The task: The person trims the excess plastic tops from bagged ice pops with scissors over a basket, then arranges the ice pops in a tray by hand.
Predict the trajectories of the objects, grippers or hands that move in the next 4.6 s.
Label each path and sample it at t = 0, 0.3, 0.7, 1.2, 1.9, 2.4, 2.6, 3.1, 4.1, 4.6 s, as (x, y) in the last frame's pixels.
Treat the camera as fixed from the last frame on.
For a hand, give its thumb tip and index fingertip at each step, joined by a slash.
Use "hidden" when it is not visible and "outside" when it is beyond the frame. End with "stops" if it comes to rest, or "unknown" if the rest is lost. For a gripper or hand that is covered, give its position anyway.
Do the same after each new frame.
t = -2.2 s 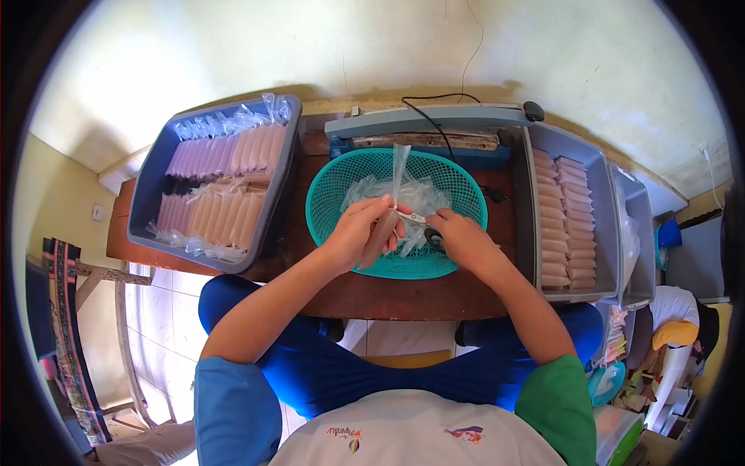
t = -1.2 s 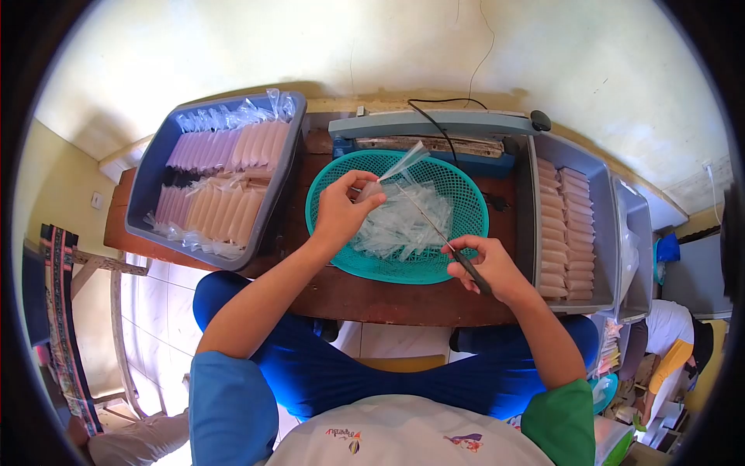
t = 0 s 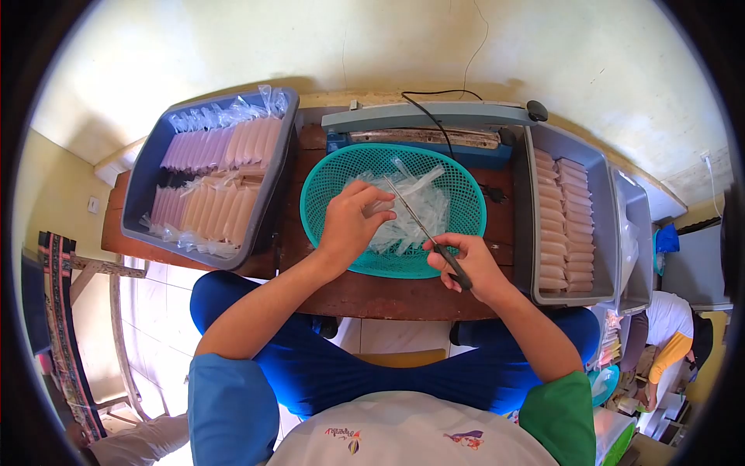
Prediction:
black-handled scissors: (432, 240) (432, 239) (432, 239) (439, 235) (424, 227) (433, 244) stops
bagged pale brown ice pop: (372, 207) (374, 208) (374, 209) (373, 206) (378, 210) (418, 222) (446, 221) (545, 196) (551, 176) (549, 177)
left hand: (392, 216)/(389, 198) (393, 217)/(391, 199) (394, 216)/(390, 199) (391, 214)/(386, 197) (397, 217)/(389, 195) (410, 208)/(407, 187) (431, 203)/(428, 187) (538, 181)/(528, 173) (546, 177)/(543, 168) (534, 171)/(537, 169)
right hand: (425, 258)/(426, 250) (427, 258)/(426, 252) (428, 257)/(425, 253) (435, 251)/(435, 247) (440, 249)/(439, 234) (445, 243)/(448, 208) (473, 254)/(466, 216) (565, 215)/(559, 192) (563, 179)/(562, 170) (562, 183)/(559, 173)

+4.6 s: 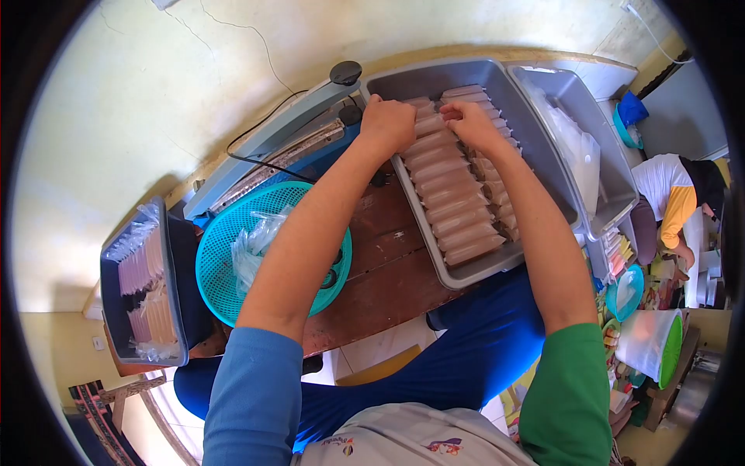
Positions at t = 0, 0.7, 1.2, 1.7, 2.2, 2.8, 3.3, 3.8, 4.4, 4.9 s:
bagged pale brown ice pop: hidden hidden hidden hidden hidden hidden (169, 280) (169, 280) (173, 298) (163, 303)
left hand: (401, 130)/(407, 125) (401, 133)/(411, 130) (401, 133)/(413, 128) (409, 137)/(411, 128) (411, 142)/(411, 133) (249, 276)/(246, 263) (166, 329)/(163, 323) (162, 319)/(160, 314) (176, 328)/(171, 318) (158, 315)/(149, 307)
right hand: (449, 121)/(441, 111) (454, 126)/(443, 119) (454, 128)/(442, 120) (451, 128)/(447, 117) (441, 133)/(441, 129) (348, 189)/(352, 183) (192, 304)/(189, 300) (163, 297)/(162, 297) (173, 296)/(174, 293) (143, 309)/(144, 302)

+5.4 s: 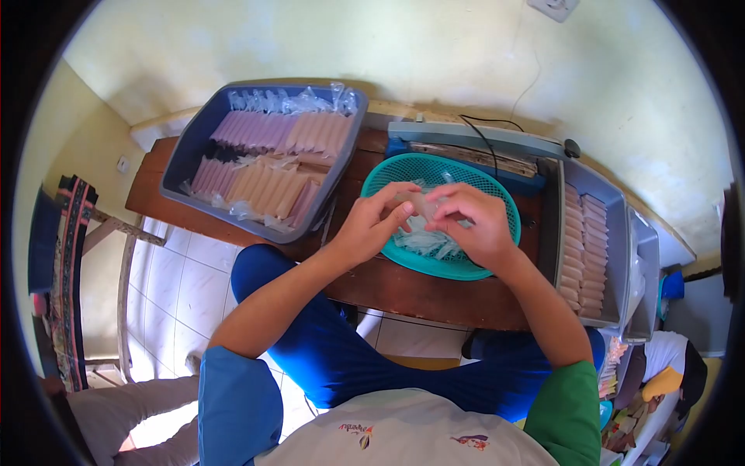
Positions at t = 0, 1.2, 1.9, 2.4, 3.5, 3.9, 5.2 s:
black-handled scissors: hidden (468, 239) (468, 232) (455, 221) stops
bagged pale brown ice pop: (416, 204) (428, 211) (433, 233) (439, 260) (446, 272) (450, 262) (447, 278)
left hand: (414, 208)/(418, 195) (450, 209)/(449, 197) (452, 203)/(456, 201) (467, 232)/(474, 234) (478, 248)/(475, 263) (475, 248)/(473, 259) (469, 271)/(463, 273)
right hand: (433, 224)/(442, 217) (480, 253)/(477, 234) (486, 240)/(486, 228) (473, 241)/(469, 228) (477, 240)/(476, 235) (476, 230)/(476, 229) (468, 232)/(465, 231)

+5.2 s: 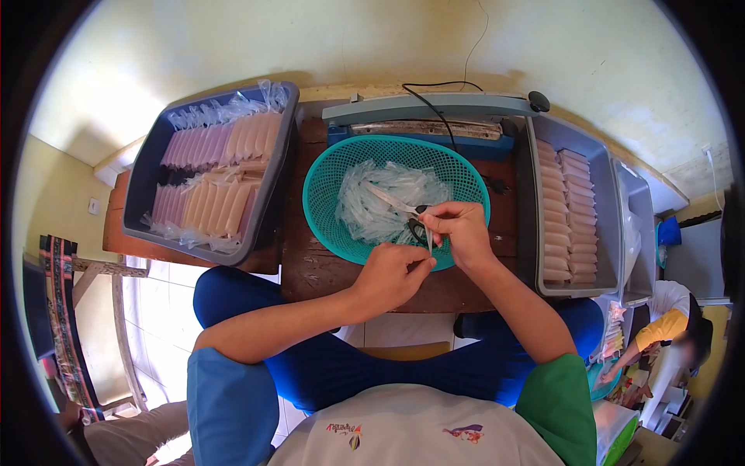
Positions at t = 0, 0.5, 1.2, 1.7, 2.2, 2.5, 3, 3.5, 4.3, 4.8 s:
black-handled scissors: (405, 209) (405, 209) (405, 209) (405, 209) (405, 209) (405, 209) (414, 217) (412, 217) (453, 216) (439, 234)
bagged pale brown ice pop: (410, 270) (412, 270) (410, 268) (394, 274) (397, 277) (399, 279) (378, 246) (378, 230) (370, 210) (365, 182)
left hand: (430, 262)/(425, 264) (432, 265)/(427, 267) (431, 263)/(423, 274) (419, 233)/(421, 253) (424, 236)/(425, 257) (428, 245)/(427, 263) (397, 197)/(406, 212) (379, 193)/(403, 191) (377, 178)/(387, 169) (382, 189)/(374, 167)
right hand: (423, 218)/(421, 216) (427, 216)/(422, 212) (430, 210)/(422, 215) (433, 194)/(413, 201) (428, 206)/(421, 212) (439, 196)/(432, 221) (426, 227)/(423, 215) (427, 221)/(422, 209) (486, 252)/(461, 217) (450, 269)/(444, 244)

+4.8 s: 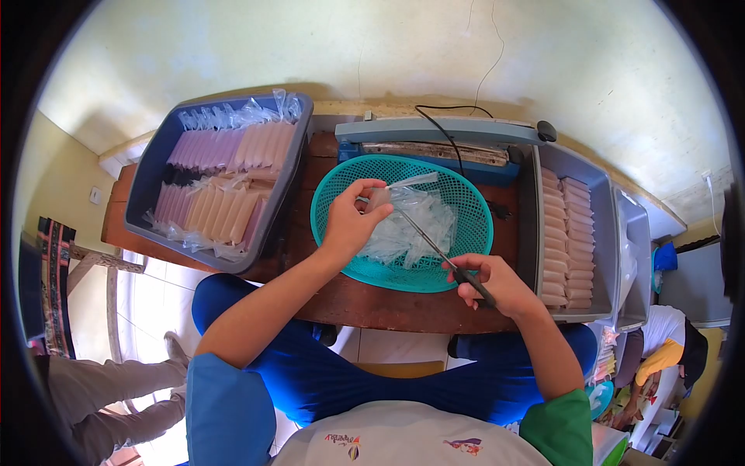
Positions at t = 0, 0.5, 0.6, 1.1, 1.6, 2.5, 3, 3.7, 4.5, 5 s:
black-handled scissors: (445, 257) (444, 257) (442, 258) (434, 255) (433, 250) (436, 251) (439, 249) (432, 237) (428, 234) (436, 245)
bagged pale brown ice pop: (375, 202) (382, 212) (384, 213) (389, 218) (390, 220) (392, 220) (394, 221) (388, 217) (409, 225) (510, 222)
left hand: (391, 210)/(385, 188) (398, 222)/(393, 199) (398, 222)/(393, 200) (404, 227)/(400, 204) (404, 228)/(404, 208) (403, 229)/(407, 210) (405, 228)/(409, 211) (401, 224)/(394, 202) (411, 221)/(405, 197) (494, 223)/(492, 196)
right hand: (454, 292)/(448, 267) (444, 280)/(439, 266) (444, 278)/(439, 267) (436, 270)/(430, 264) (434, 263)/(428, 258) (437, 259)/(430, 257) (441, 259)/(433, 258) (442, 260)/(445, 235) (436, 252)/(436, 232) (529, 236)/(526, 222)

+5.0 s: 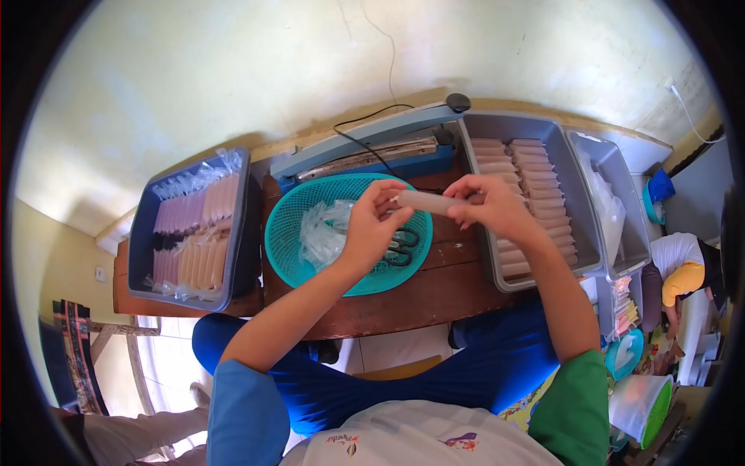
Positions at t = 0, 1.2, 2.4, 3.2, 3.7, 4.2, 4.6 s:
bagged pale brown ice pop: (430, 204) (501, 151) (496, 157) (491, 156) (491, 156) hidden hidden
left hand: (411, 210)/(402, 186) (481, 156)/(483, 146) (475, 153)/(473, 153) (416, 207)/(413, 200) (313, 254)/(309, 250) (222, 231)/(223, 226) (213, 243)/(214, 240)
right hand: (450, 212)/(448, 199) (518, 156)/(512, 143) (515, 165)/(507, 155) (488, 168)/(489, 166) (401, 221)/(402, 216) (253, 236)/(251, 233) (223, 236)/(222, 235)

